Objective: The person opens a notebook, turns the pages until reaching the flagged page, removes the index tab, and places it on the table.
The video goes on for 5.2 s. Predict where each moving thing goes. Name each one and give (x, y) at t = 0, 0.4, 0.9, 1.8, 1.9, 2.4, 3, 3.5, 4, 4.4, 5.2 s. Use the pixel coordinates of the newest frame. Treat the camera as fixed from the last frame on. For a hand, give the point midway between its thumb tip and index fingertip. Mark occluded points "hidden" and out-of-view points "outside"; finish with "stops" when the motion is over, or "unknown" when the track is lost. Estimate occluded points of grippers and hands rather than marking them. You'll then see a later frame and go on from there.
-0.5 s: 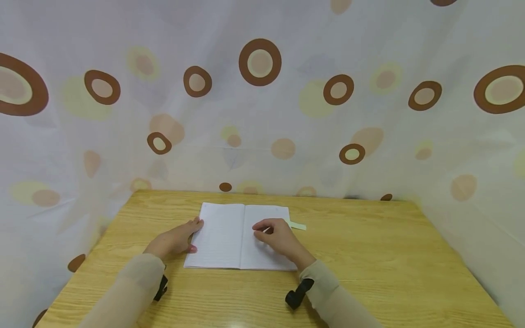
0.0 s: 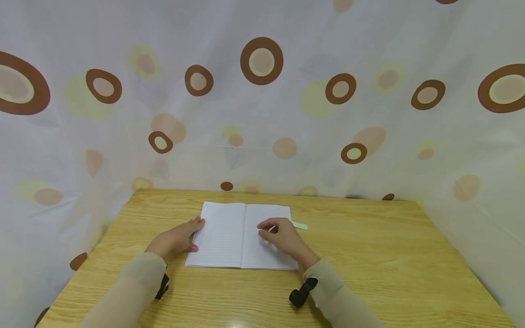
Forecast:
right hand: (268, 228) (272, 227) (277, 225) (290, 222) (291, 222) (298, 221) (304, 219) (307, 220) (309, 221) stops

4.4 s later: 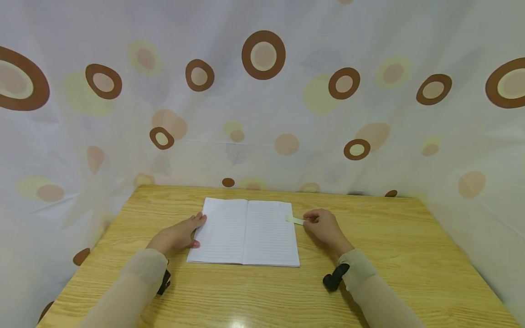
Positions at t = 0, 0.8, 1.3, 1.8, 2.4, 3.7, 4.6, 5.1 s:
pale yellow-green index tab: (298, 221) (298, 221) (297, 222) (296, 223) (294, 222) (304, 220) (317, 222) (323, 222)
right hand: (312, 218) (314, 220) (314, 220) (313, 219) (313, 218) (321, 216) (334, 217) (340, 217)

